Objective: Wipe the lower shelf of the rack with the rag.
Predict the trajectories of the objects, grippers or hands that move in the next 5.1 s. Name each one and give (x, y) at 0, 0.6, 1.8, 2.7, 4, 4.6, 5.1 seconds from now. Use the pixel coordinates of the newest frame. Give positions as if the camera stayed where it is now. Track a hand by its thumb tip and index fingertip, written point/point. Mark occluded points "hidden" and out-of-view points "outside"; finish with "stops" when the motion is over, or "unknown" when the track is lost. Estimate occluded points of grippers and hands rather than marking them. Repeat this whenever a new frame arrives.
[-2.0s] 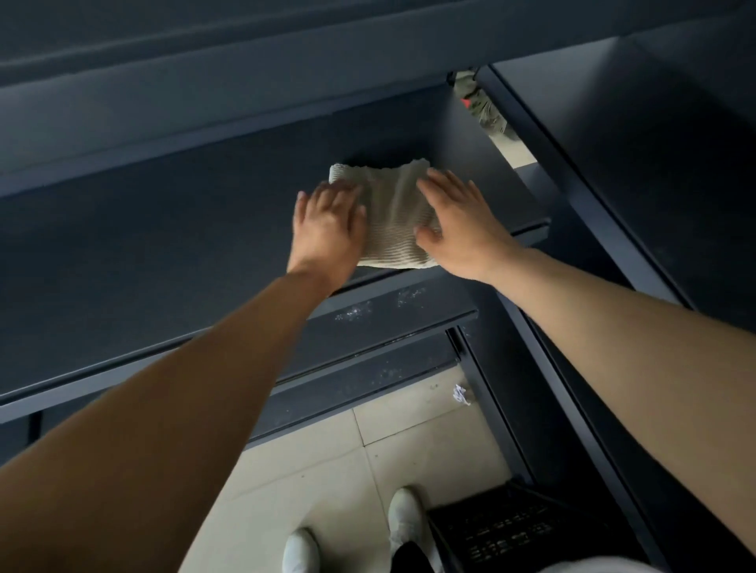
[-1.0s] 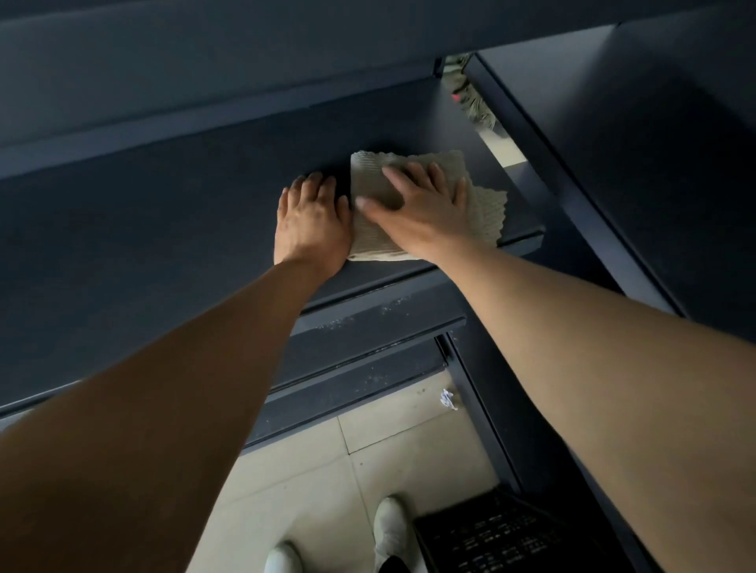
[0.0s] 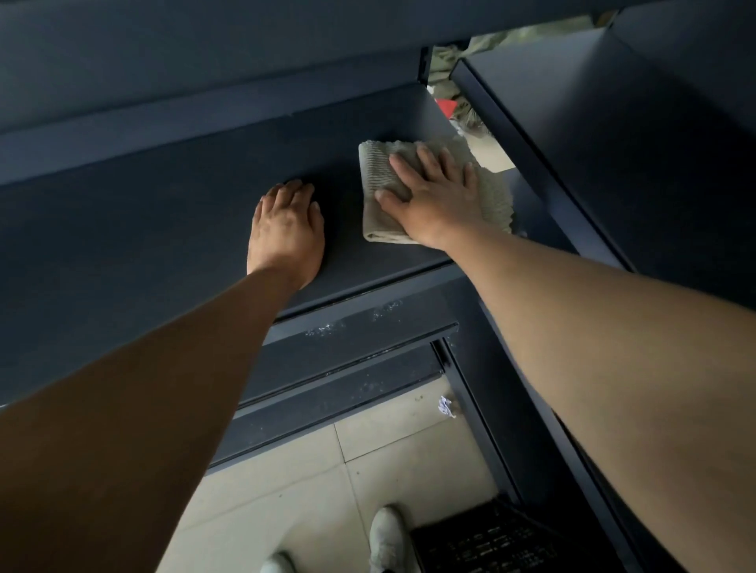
light grey rag: (430, 193) (381, 230) (371, 198) (265, 265) (307, 378) (349, 333) (365, 333)
left hand: (310, 200)/(306, 180) (289, 226)/(284, 207) (270, 211)/(268, 193) (128, 295)/(140, 271) (225, 424)/(242, 401) (302, 370)/(305, 350) (310, 354)/(313, 343)
right hand: (380, 190)/(394, 150) (324, 234)/(342, 186) (325, 201)/(333, 160) (199, 264)/(228, 216) (319, 393)/(317, 360) (345, 332)/(351, 309) (336, 330)/(347, 305)

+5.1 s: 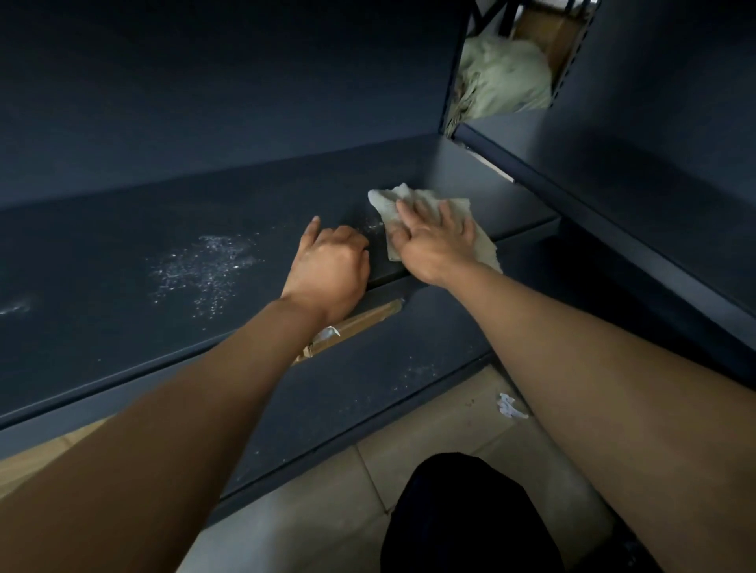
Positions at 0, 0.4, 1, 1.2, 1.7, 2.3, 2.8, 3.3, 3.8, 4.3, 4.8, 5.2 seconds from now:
light grey rag: (435, 229) (460, 213) (478, 183) (458, 184) (471, 192) (462, 191) (387, 220) (424, 223) (361, 225) (360, 219) (325, 201) (328, 229)
left hand: (362, 246)/(360, 242) (402, 230)/(407, 221) (419, 225)/(422, 221) (406, 215)/(408, 209) (417, 216)/(417, 208) (415, 215)/(414, 205) (308, 242)/(308, 235) (291, 253)/(293, 242) (234, 267)/(242, 255) (275, 257)/(279, 246) (270, 254)/(269, 248) (235, 262)/(242, 251)
right hand: (394, 222)/(401, 196) (427, 210)/(435, 186) (451, 181)/(451, 164) (423, 182)/(422, 164) (435, 183)/(447, 165) (426, 184)/(430, 164) (342, 220)/(349, 191) (384, 219)/(388, 195) (315, 227)/(324, 198) (320, 220)/(324, 192) (279, 204)/(284, 179) (278, 236)/(284, 205)

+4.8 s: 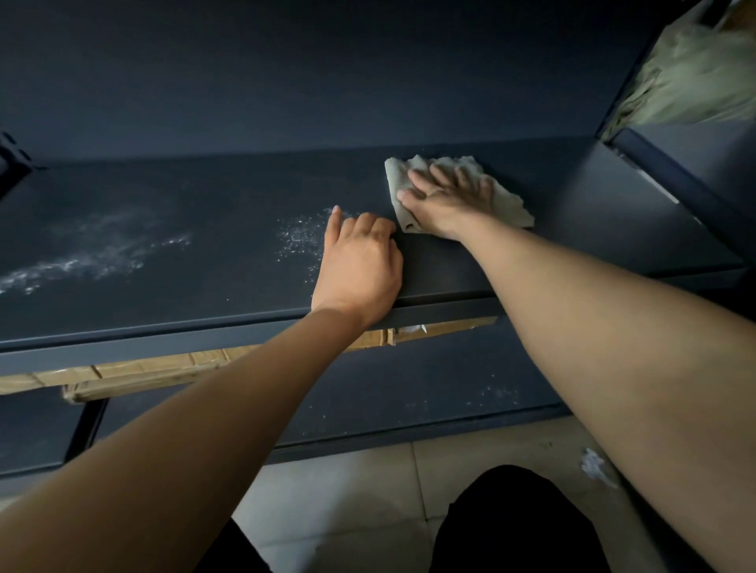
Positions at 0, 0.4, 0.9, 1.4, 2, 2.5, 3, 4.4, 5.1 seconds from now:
light grey rag: (449, 195) (447, 225) (333, 225) (394, 223) (448, 202) (396, 229) (334, 253) (297, 205) (310, 223)
left hand: (386, 239)/(386, 232) (355, 241)/(362, 231) (228, 241)/(236, 231) (228, 242)/(233, 232) (329, 239)/(330, 227) (311, 241)/(313, 231) (211, 266)/(224, 252) (211, 243)/(219, 238) (205, 243)/(206, 239)
right hand: (404, 191)/(413, 167) (397, 223)/(409, 193) (283, 226)/(291, 196) (372, 223)/(344, 189) (406, 195)/(417, 172) (361, 220)/(350, 193) (277, 253)/(294, 214) (245, 201)/(247, 177) (260, 228)/(258, 198)

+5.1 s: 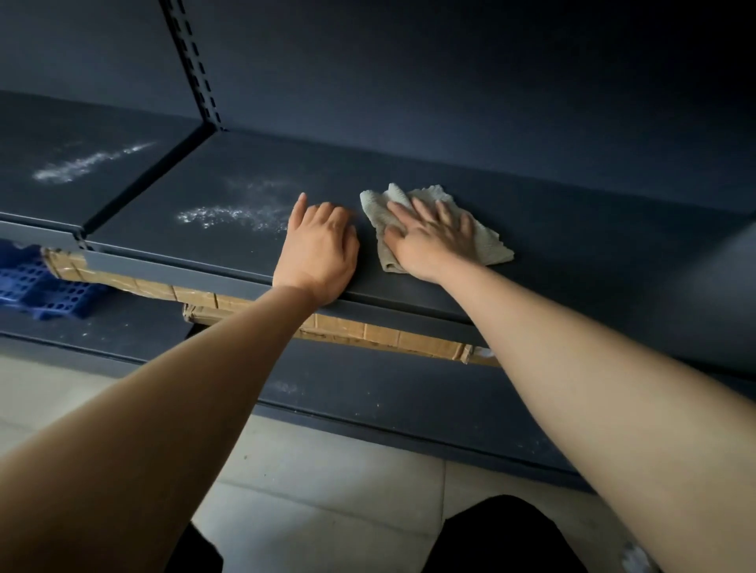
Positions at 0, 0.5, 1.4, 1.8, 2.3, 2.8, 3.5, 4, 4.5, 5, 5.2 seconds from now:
light grey rag: (430, 230) (402, 246) (346, 248) (342, 245) (343, 207) (300, 193) (315, 177) (299, 203) (253, 202) (243, 178) (230, 194)
left hand: (347, 225)/(344, 221) (283, 226)/(304, 215) (224, 216)/(249, 207) (239, 215)/(263, 203) (240, 213)/(258, 202) (224, 209)/(238, 197) (233, 210)/(244, 198) (187, 198)/(216, 191) (143, 194)/(166, 182) (129, 192)/(161, 178) (124, 191)/(149, 182)
right hand: (388, 224)/(391, 196) (357, 232)/(379, 204) (305, 227)/(341, 205) (299, 224)/(335, 203) (298, 192)/(327, 172) (256, 185)/(265, 166) (277, 167)/(281, 149) (256, 191)/(267, 168) (205, 190)/(232, 167) (197, 169)/(219, 150) (178, 186)/(204, 163)

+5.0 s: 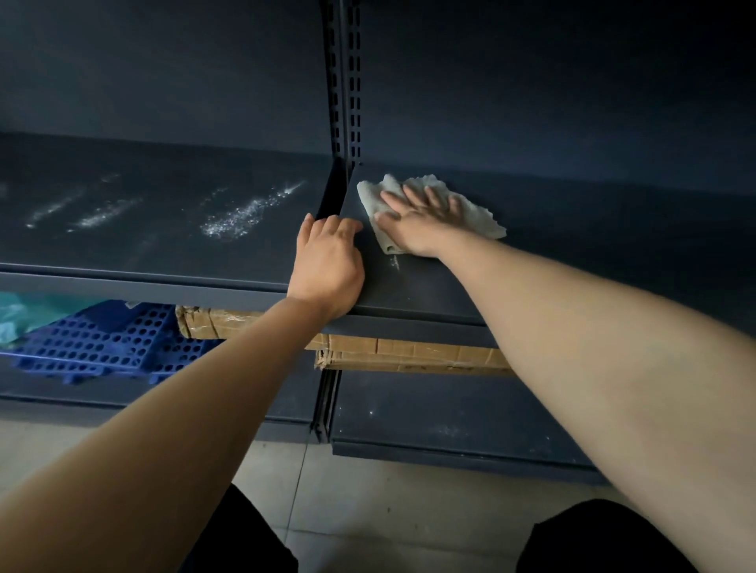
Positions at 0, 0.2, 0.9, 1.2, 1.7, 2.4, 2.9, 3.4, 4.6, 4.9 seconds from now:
light grey rag: (422, 215) (420, 233) (364, 251) (426, 252) (448, 258) (378, 258) (381, 259) (380, 254) (384, 208) (376, 203)
left hand: (349, 243)/(355, 223) (341, 243)/(347, 229) (278, 268)/(279, 258) (282, 274)/(290, 255) (322, 264)/(330, 243) (252, 264)/(256, 253) (295, 242)/(307, 227) (293, 232)/(306, 214) (293, 236)/(304, 225) (265, 235)/(289, 225)
right hand: (380, 210)/(385, 187) (374, 230)/(380, 202) (309, 249)/(323, 217) (383, 244)/(392, 212) (393, 249)/(414, 218) (321, 252)/(343, 218) (326, 250)/(351, 216) (326, 244)/(353, 210) (348, 201)/(349, 181) (361, 186)/(348, 182)

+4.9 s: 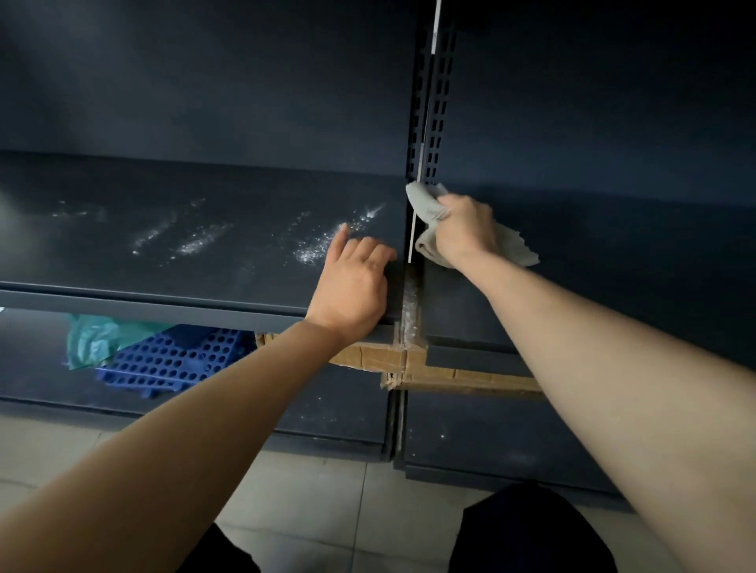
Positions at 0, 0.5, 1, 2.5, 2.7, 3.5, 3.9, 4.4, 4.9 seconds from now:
light grey rag: (463, 230) (387, 228) (381, 220) (356, 218) (347, 207) (280, 231) (238, 235) (362, 244) (364, 234)
left hand: (371, 270)/(384, 256) (293, 246)/(306, 234) (288, 244)/(298, 233) (249, 233)/(258, 226) (251, 230)/(259, 221) (146, 246)/(169, 233) (137, 234)/(163, 232) (275, 242)/(291, 225) (278, 242)/(291, 223)
right hand: (449, 214)/(432, 209) (352, 214)/(358, 194) (335, 211)/(348, 192) (312, 205)/(330, 186) (303, 196)/(320, 178) (226, 225)/(247, 202) (181, 227)/(204, 203) (323, 224)/(344, 204) (325, 214)/(345, 197)

